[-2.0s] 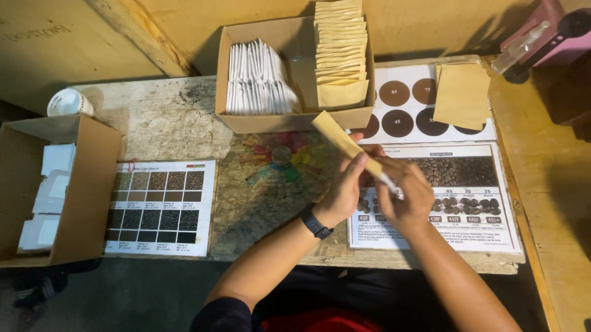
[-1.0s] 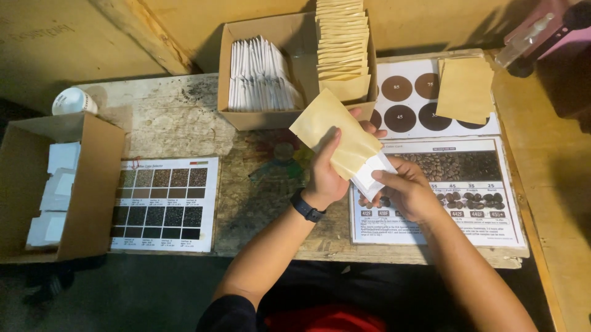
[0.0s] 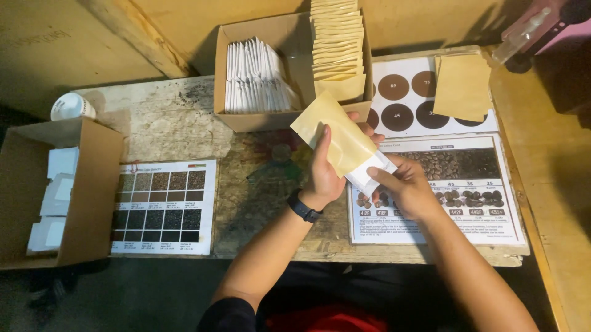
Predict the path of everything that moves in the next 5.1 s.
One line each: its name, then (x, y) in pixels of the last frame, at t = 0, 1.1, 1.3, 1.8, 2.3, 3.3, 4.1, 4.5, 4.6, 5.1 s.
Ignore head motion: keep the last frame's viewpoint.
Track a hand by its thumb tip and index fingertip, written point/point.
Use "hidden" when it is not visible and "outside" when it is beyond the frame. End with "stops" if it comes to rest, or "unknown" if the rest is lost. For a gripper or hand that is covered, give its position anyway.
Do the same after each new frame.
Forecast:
tan kraft paper pouch: (333, 134) (348, 140) (347, 140) (361, 131) (355, 143) (340, 149) (357, 153) (366, 150) (377, 141) (380, 153)
white filter sachet: (368, 170) (377, 172) (381, 172) (402, 156) (383, 185) (362, 193) hidden hidden hidden hidden
left hand: (325, 126)/(357, 115) (359, 151)/(376, 122) (360, 152)/(378, 123) (369, 144)/(360, 132) (350, 169)/(333, 100) (354, 143)/(364, 130) (357, 146)/(372, 137) (336, 145)/(345, 121) (355, 139)/(344, 118) (375, 163)/(372, 133)
right hand: (366, 170)/(362, 174) (376, 167)/(371, 166) (383, 167)/(377, 165) (400, 157)/(396, 144) (381, 183)/(375, 172) (369, 176)/(361, 172) (372, 176)/(368, 175) (385, 167)/(377, 157) (402, 162)/(400, 151) (401, 166)/(404, 157)

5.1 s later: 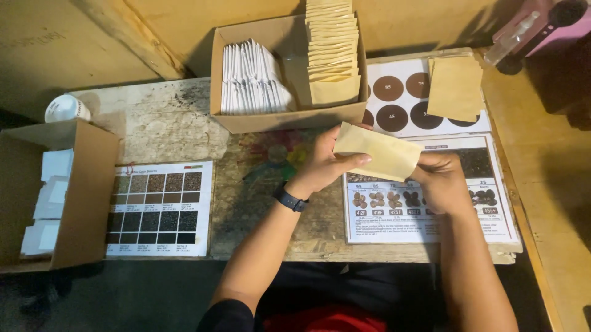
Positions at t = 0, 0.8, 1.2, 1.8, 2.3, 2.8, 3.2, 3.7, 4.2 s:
left hand: (373, 162)/(369, 133) (382, 173)/(375, 146) (381, 170)/(378, 131) (380, 168)/(376, 147) (380, 168)/(375, 149) (375, 167)/(369, 147) (378, 174)/(379, 146) (380, 173)/(379, 155) (375, 151)/(371, 137)
right hand: (398, 165)/(401, 156) (391, 164)/(398, 152) (385, 172)/(391, 157) (390, 165)/(392, 163) (391, 168)/(395, 166) (400, 160)/(405, 154) (393, 177)/(387, 174) (396, 164)/(392, 166) (430, 152)/(413, 154)

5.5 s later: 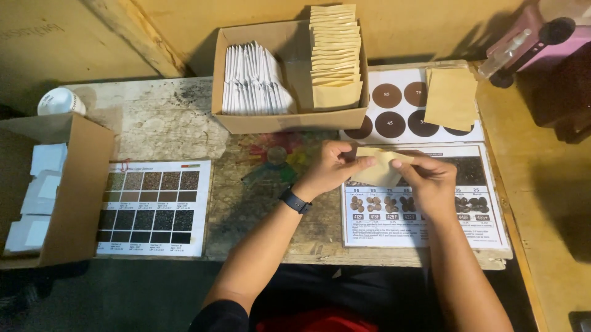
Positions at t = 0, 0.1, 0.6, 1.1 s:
tan kraft paper pouch: (382, 167) (383, 167) (380, 165) (366, 171)
left hand: (378, 163)/(359, 175) (376, 165)/(359, 176) (365, 161)/(365, 163) (371, 167)/(375, 157)
right hand: (391, 160)/(395, 156) (389, 164)/(393, 163) (395, 166)/(393, 168) (371, 177)/(373, 174)

